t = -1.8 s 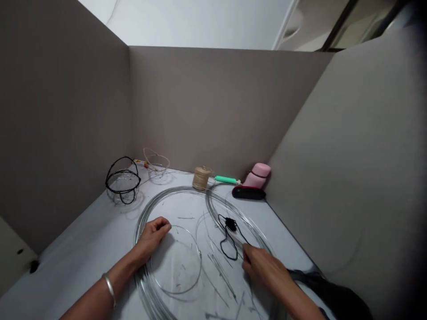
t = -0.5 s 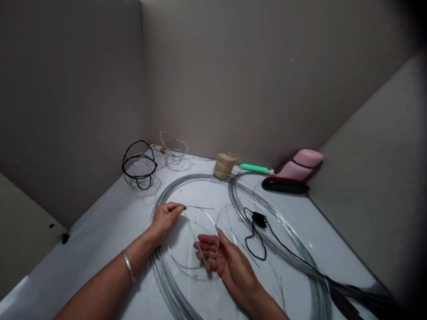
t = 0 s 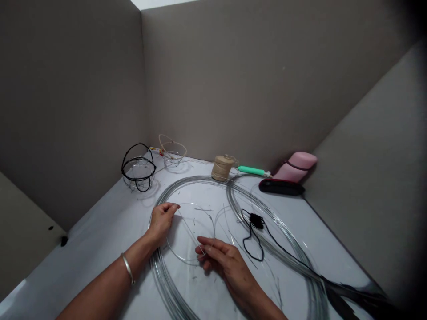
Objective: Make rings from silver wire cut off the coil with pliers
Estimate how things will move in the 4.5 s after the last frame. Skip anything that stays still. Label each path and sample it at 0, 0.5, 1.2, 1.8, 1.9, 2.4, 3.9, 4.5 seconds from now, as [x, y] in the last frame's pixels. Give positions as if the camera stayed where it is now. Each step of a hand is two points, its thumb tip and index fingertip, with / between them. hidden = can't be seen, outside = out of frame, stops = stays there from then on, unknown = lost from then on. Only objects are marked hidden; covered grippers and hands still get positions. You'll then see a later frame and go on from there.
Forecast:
silver wire ring: [189, 234] [193, 232] [191, 222] [197, 223] [200, 222] [201, 220] [212, 237] [208, 235]
short straight silver wire piece: [192, 235] [194, 228] [192, 224] [196, 222] [198, 222] [198, 220] [207, 231] [203, 235]
left hand: [179, 204]/[180, 208] [180, 203]/[183, 206] [177, 203]/[176, 204] [180, 206]/[179, 206] [181, 206]/[181, 206] [182, 208]/[183, 207] [197, 226]/[190, 234] [194, 224]/[187, 234]
right hand: [204, 245]/[198, 240] [205, 242]/[202, 244] [212, 244]/[209, 233] [218, 237]/[216, 235] [219, 234]/[218, 234] [222, 232]/[221, 231] [240, 236]/[243, 225] [236, 236]/[236, 227]

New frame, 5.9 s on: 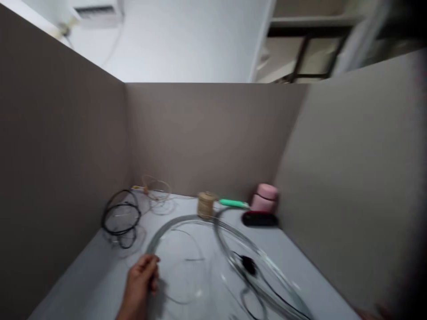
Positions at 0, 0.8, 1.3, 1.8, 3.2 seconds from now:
silver wire ring: [179, 267] [191, 277] [183, 286] [175, 279] [175, 279]
left hand: [158, 258]/[157, 262] [167, 262]/[164, 272] [170, 278]/[167, 283] [172, 285]/[166, 280] [164, 278]/[160, 268]

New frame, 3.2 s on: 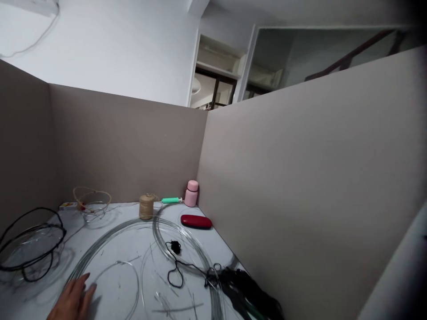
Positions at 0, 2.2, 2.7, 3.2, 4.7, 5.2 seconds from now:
long silver wire strand: hidden [182, 209] [185, 202] [192, 182] [153, 229] [164, 232]
left hand: [92, 284]/[90, 277] [190, 194]/[191, 198] [187, 189]/[192, 195] [184, 187]/[195, 199] unknown

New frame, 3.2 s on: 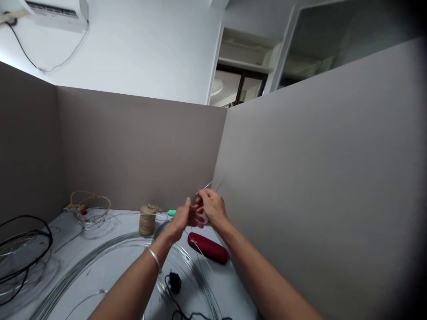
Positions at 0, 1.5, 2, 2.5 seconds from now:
long silver wire strand: [199, 197] [143, 255] [162, 256] [107, 246]
right hand: [200, 190]/[198, 195] [144, 242]/[141, 242] [174, 226]/[175, 225] [155, 240]/[153, 245]

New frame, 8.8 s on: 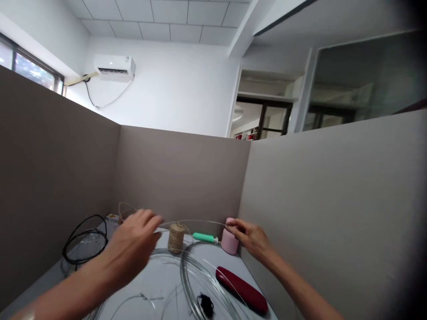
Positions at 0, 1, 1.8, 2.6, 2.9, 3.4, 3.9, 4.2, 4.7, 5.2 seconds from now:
long silver wire strand: [195, 221] [210, 228] [214, 231] [212, 229] [210, 233] [205, 227] [192, 227] [177, 228] [143, 225] [131, 230]
left hand: [165, 231]/[169, 226] [201, 225]/[201, 230] [204, 228]/[204, 234] [205, 229]/[206, 233] [205, 232]/[205, 236] [173, 224]/[174, 229] [160, 231]/[160, 238] [130, 235]/[129, 243] unknown
right hand: [228, 226]/[227, 228] [217, 231]/[216, 238] [227, 232]/[228, 241] [219, 231]/[217, 236] [215, 233]/[216, 239] [236, 231]/[236, 238] [229, 226]/[221, 228] [228, 223]/[219, 226] [161, 233]/[156, 222] [156, 234]/[150, 234]

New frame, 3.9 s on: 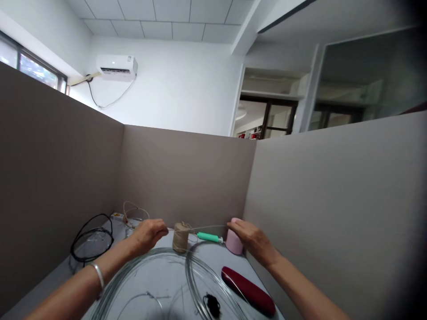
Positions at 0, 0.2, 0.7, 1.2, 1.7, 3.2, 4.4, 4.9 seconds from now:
long silver wire strand: [198, 228] [183, 228] [149, 225] [137, 230] [116, 234] [54, 255] [48, 266] [49, 271]
left hand: [167, 231]/[166, 238] [136, 235]/[135, 243] unknown
right hand: [236, 227]/[227, 228] [234, 224]/[225, 227] [167, 233]/[161, 222] [162, 234]/[156, 234] [146, 229]/[143, 231] [98, 245]/[93, 249] [71, 267]/[66, 267] [73, 271]/[68, 273]

